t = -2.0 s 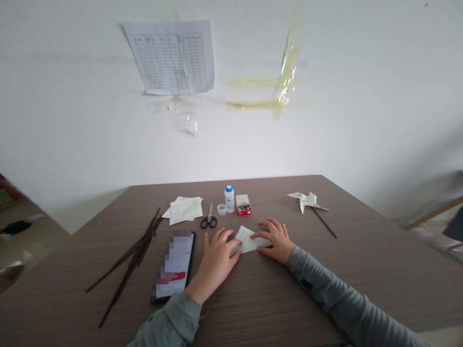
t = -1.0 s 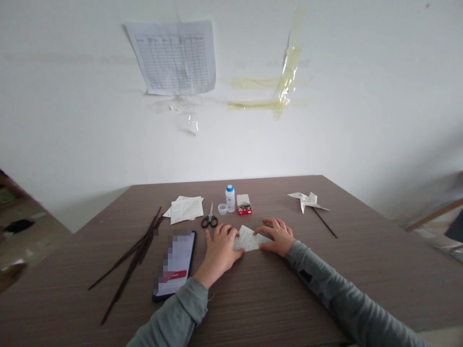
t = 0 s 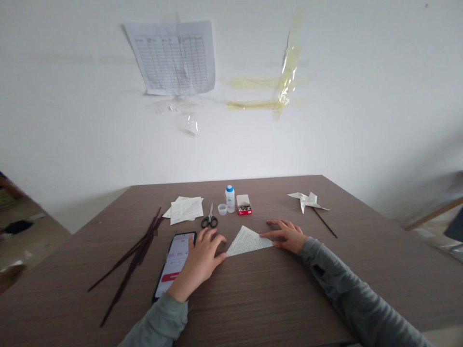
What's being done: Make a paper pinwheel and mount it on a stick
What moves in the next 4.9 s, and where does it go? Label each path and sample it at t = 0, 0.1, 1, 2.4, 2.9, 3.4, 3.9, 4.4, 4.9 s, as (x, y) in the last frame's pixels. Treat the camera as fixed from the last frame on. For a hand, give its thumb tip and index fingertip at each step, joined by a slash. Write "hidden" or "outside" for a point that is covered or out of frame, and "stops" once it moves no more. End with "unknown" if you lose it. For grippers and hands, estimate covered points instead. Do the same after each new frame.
square sheet of printed paper: (247, 241) (247, 241) (248, 238) (248, 235) (248, 241) (253, 251) (252, 250) stops
left hand: (217, 254)/(225, 245) (217, 254)/(225, 245) (224, 247)/(231, 241) (222, 243)/(232, 237) (226, 240)/(232, 245) (230, 254)/(234, 251) (231, 251)/(241, 245) (232, 249)/(243, 241) (230, 246)/(241, 239)
right hand: (274, 245)/(259, 236) (276, 245)/(259, 236) (265, 242)/(260, 233) (267, 239)/(263, 237) (263, 236)/(268, 242) (266, 247)/(266, 245) (261, 243)/(259, 243) (256, 249)/(246, 243) (258, 251)/(254, 248)

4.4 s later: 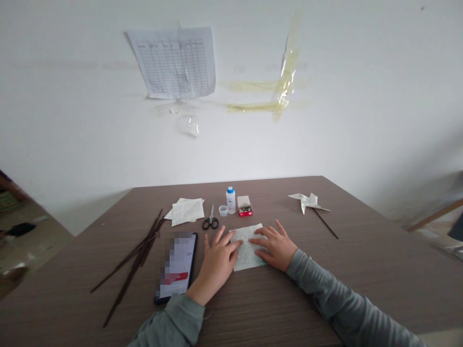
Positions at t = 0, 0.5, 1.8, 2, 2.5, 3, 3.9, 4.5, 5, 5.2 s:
square sheet of printed paper: (248, 248) (249, 251) (248, 242) (247, 241) stops
left hand: (232, 251)/(244, 243) (230, 248)/(241, 241) (240, 262)/(239, 248) (236, 255)/(238, 250) (231, 248)/(236, 251) (227, 243)/(239, 237) (229, 244)/(238, 244) stops
right hand: (257, 251)/(246, 245) (259, 253)/(255, 250) (259, 249)/(262, 253) (259, 244)/(260, 250) (263, 239)/(266, 246) (261, 237)/(261, 241) (261, 238)/(255, 239) stops

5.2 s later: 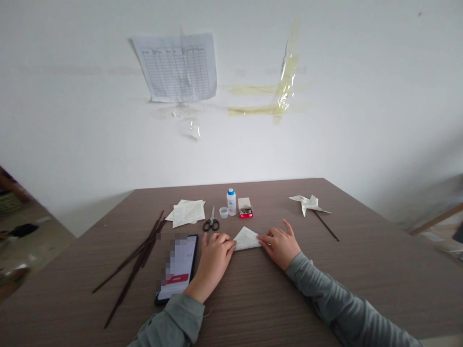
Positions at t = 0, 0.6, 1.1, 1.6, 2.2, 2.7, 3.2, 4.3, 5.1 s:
left hand: (231, 245)/(238, 247) (230, 245)/(242, 239) (233, 245)/(247, 239) (240, 242)/(249, 236) (245, 247)/(248, 236) (243, 248)/(248, 236) (244, 248)/(248, 236) (244, 248)/(249, 236) (239, 250)/(245, 239)
right hand: (260, 239)/(255, 241) (261, 239)/(254, 241) (262, 239)/(255, 240) (261, 240)/(255, 240) (252, 245)/(255, 238) (261, 245)/(259, 231) (266, 245)/(264, 232) (265, 240)/(257, 234) (254, 248)/(250, 236)

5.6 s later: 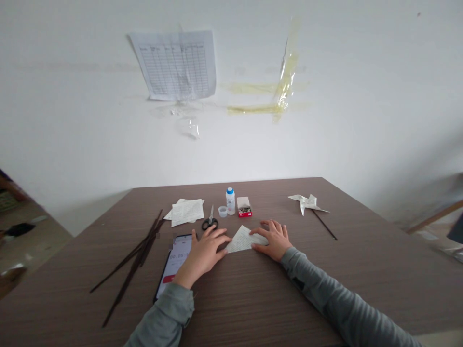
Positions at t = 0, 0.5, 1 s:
left hand: (221, 251)/(233, 243) (215, 250)/(229, 238) (236, 249)/(245, 242)

